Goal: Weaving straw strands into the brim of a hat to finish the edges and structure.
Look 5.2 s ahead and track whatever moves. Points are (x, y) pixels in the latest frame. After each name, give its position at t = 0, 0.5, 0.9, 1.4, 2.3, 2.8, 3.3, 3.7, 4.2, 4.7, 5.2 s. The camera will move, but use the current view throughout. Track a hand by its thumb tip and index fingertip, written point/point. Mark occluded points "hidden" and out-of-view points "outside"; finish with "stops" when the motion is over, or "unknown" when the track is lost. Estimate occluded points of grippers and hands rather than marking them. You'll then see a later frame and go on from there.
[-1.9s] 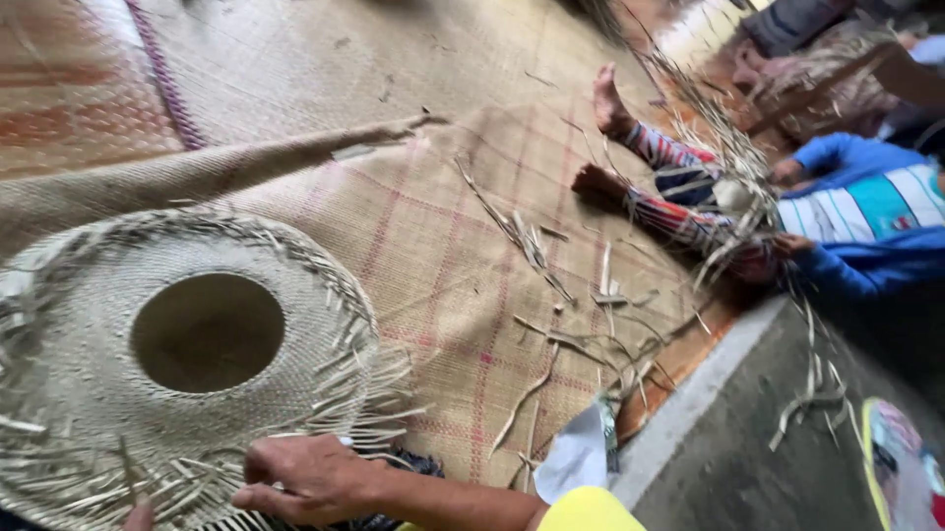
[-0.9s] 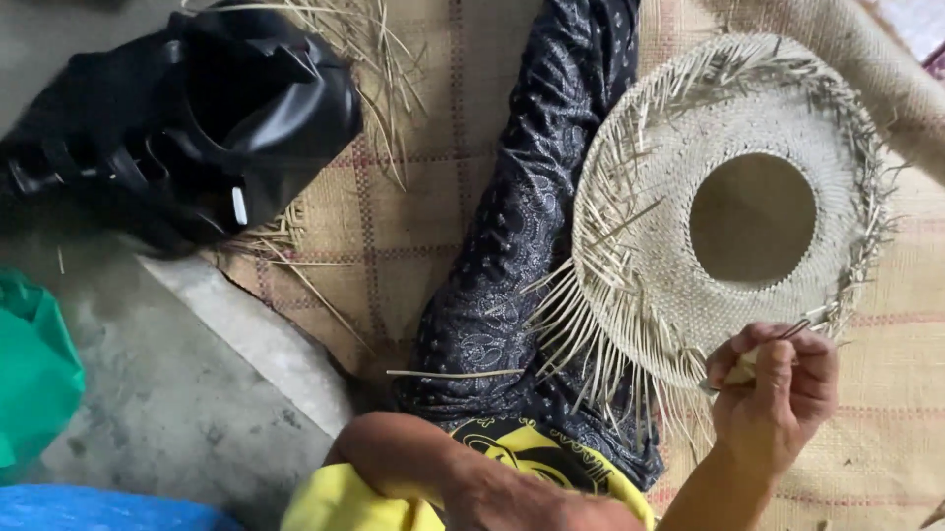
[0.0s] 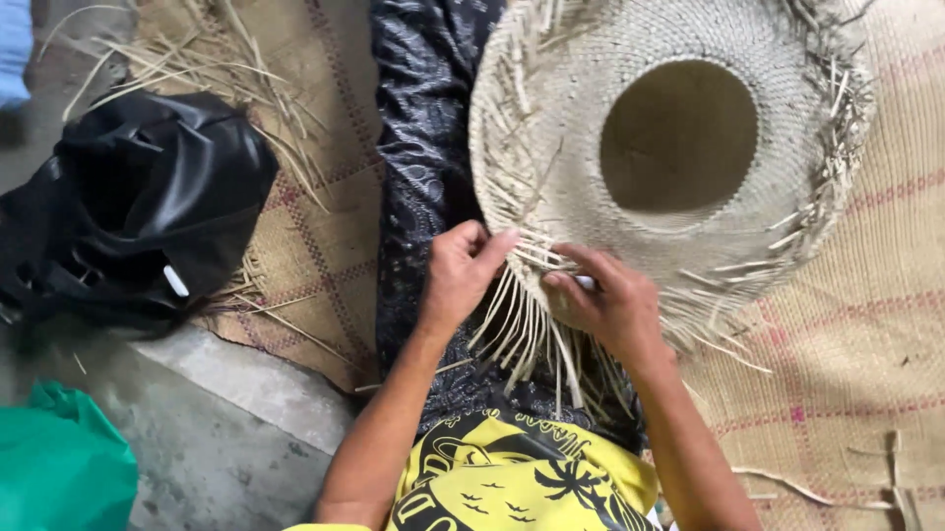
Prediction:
woven straw hat: (667, 155) (664, 152) (646, 144) (637, 159) (620, 167) (616, 168) (608, 169) (603, 168) (602, 170) (594, 170) (583, 165)
small white-handled weaving hook: (585, 282) (592, 278) (581, 280) (567, 282) (559, 281) (565, 285) (571, 288) (559, 283) (555, 283) hidden hidden
left hand: (516, 236)/(499, 260) (504, 270)/(506, 256) (495, 277)/(504, 248) (498, 279)/(501, 259) (499, 262)/(503, 268) (502, 263)/(506, 277) (487, 255)/(495, 267) (494, 261)/(493, 273) (493, 262)/(497, 278) (494, 262)/(498, 279) (475, 254)/(484, 278)
right hand: (556, 276)/(557, 248) (560, 272)/(566, 245) (616, 268)/(629, 274) (536, 266)/(551, 275) (529, 264)/(546, 280) (517, 277)/(539, 287) (537, 278)/(555, 289) (527, 270)/(541, 277) (522, 278)/(544, 285) (527, 275)/(541, 284) (509, 277)/(529, 288)

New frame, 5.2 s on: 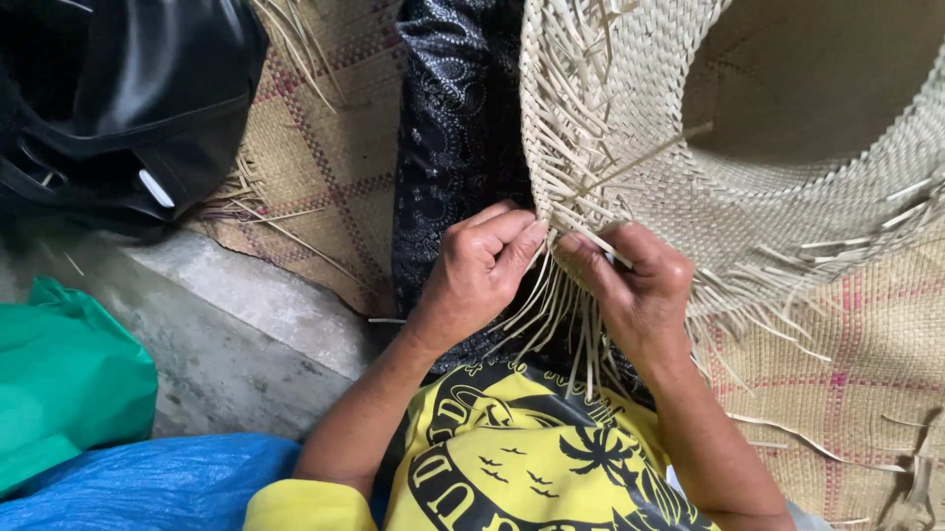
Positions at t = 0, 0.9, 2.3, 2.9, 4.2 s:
left hand: (541, 221)/(546, 250) (536, 228)/(549, 241) (526, 237)/(525, 240) (530, 245)/(527, 245) (533, 241)/(534, 241)
right hand: (568, 241)/(591, 258) (566, 243)/(597, 254) (573, 255)/(606, 272) (561, 249)/(583, 270) (574, 260)/(610, 267)

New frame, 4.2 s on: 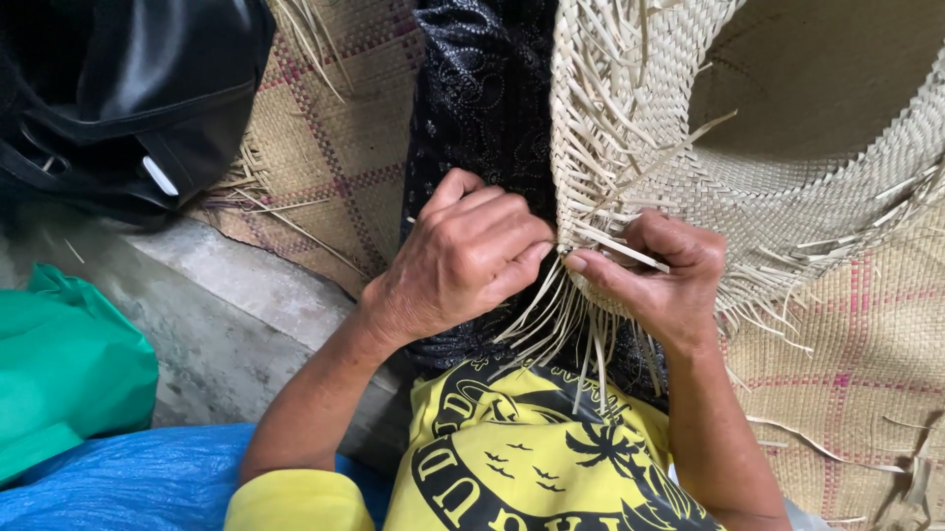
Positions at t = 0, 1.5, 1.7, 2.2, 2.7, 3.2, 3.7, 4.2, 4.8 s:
left hand: (540, 239)/(541, 239) (535, 243)/(543, 241) (538, 241)/(545, 251) (511, 270)/(528, 261) (549, 313)/(567, 308) (532, 248)/(530, 234) (541, 246)/(533, 228) (547, 237)/(524, 232) (550, 223)/(538, 229)
right hand: (579, 260)/(615, 267) (576, 253)/(592, 255) (583, 248)/(602, 253) (605, 252)/(610, 257) (607, 251)/(607, 253) (595, 249)/(598, 245) (585, 250)/(598, 254) (571, 243)/(589, 251) (570, 229)/(595, 243)

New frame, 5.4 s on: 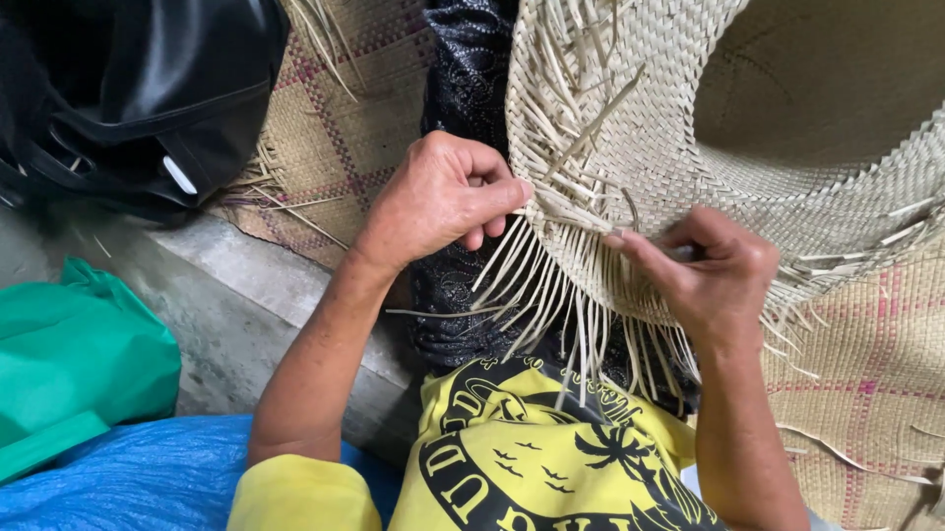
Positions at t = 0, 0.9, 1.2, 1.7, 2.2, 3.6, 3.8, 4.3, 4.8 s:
woven straw hat: (738, 121) (731, 118) (724, 115) (713, 116) (735, 119) (728, 136) stops
small white-handled weaving hook: hidden (706, 263) (709, 262) hidden hidden (641, 257) (641, 258) (632, 258) (624, 254)
left hand: (525, 193)/(514, 216) (539, 234)/(531, 227) (539, 233)/(530, 233) (533, 223)/(527, 236) (556, 253)/(558, 221) (529, 196)/(533, 227) (530, 195)/(538, 226) (529, 184)/(528, 212) (536, 199)/(543, 222)
right hand: (624, 227)/(661, 249) (659, 235)/(691, 264) (666, 237)/(696, 261) (871, 273)/(810, 282) (604, 245)/(615, 260) (606, 240)/(621, 258) (611, 239)/(621, 256) (599, 242)/(615, 256) (592, 236)/(606, 248)

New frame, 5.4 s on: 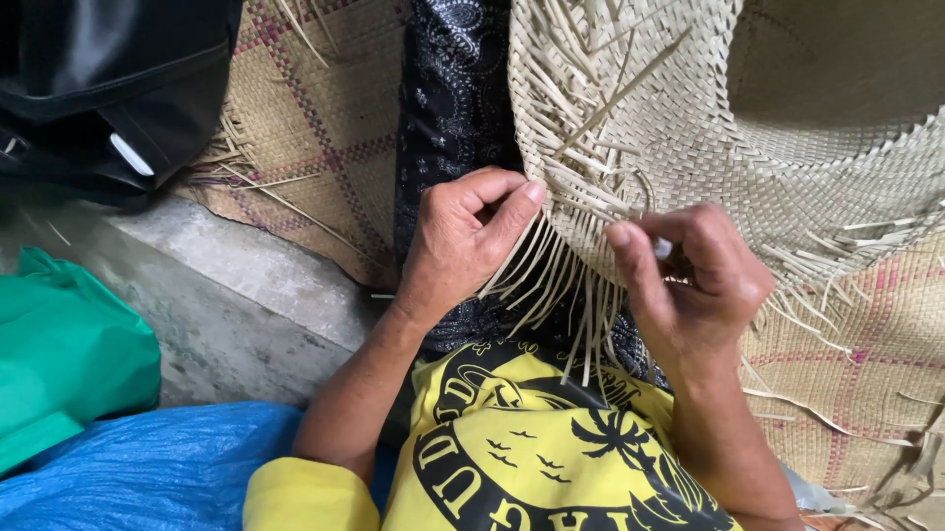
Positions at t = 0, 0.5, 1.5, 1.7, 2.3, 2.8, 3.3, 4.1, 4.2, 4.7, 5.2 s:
woven straw hat: (744, 109) (745, 106) (743, 104) (740, 102) (739, 105) (741, 100) (737, 97) (731, 96) (729, 97) (741, 100) (757, 94)
small white-handled weaving hook: (660, 248) (594, 238) (596, 231) (612, 242) (634, 245) (636, 238) (629, 237) (616, 237) (620, 236) hidden hidden
left hand: (535, 189)/(542, 208) (554, 203)/(546, 223) (545, 194)/(534, 220) (542, 196)/(536, 220) (547, 197)/(544, 223) (558, 204)/(550, 231) (550, 210)/(549, 243) (530, 210)/(538, 255) (531, 215)/(534, 259) (524, 241)/(552, 250) (534, 291)/(534, 288)
right hand: (622, 223)/(628, 236) (572, 226)/(578, 216) (579, 220)/(583, 221) (590, 242)/(606, 213) (605, 224)/(617, 239) (604, 216)/(611, 232) (599, 218)/(608, 228) (568, 224)/(589, 236) (567, 230)/(593, 237) (581, 240)/(601, 242) (593, 238)/(610, 244)

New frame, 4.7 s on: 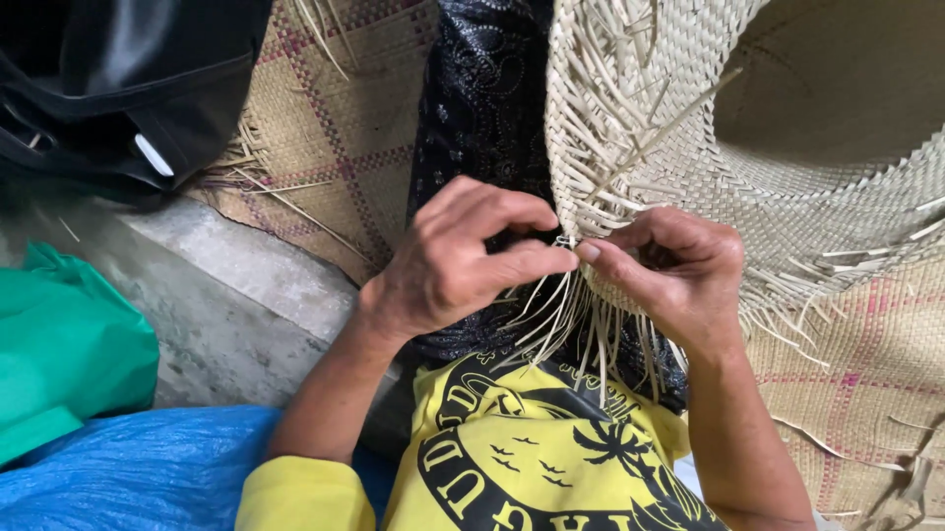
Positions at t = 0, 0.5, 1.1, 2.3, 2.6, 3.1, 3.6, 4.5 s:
left hand: (549, 243)/(575, 252) (555, 292)/(557, 288) (567, 256)/(566, 243) (559, 220)/(538, 235) (578, 237)/(556, 237) (561, 261)/(565, 243) (570, 241)/(567, 242) (576, 228)/(567, 251)
right hand: (593, 247)/(612, 250) (604, 247)/(620, 253) (594, 250)/(610, 255) (626, 235)/(657, 249) (633, 235)/(664, 250) (606, 246)/(621, 260) (614, 245)/(629, 266) (611, 236)/(624, 261)

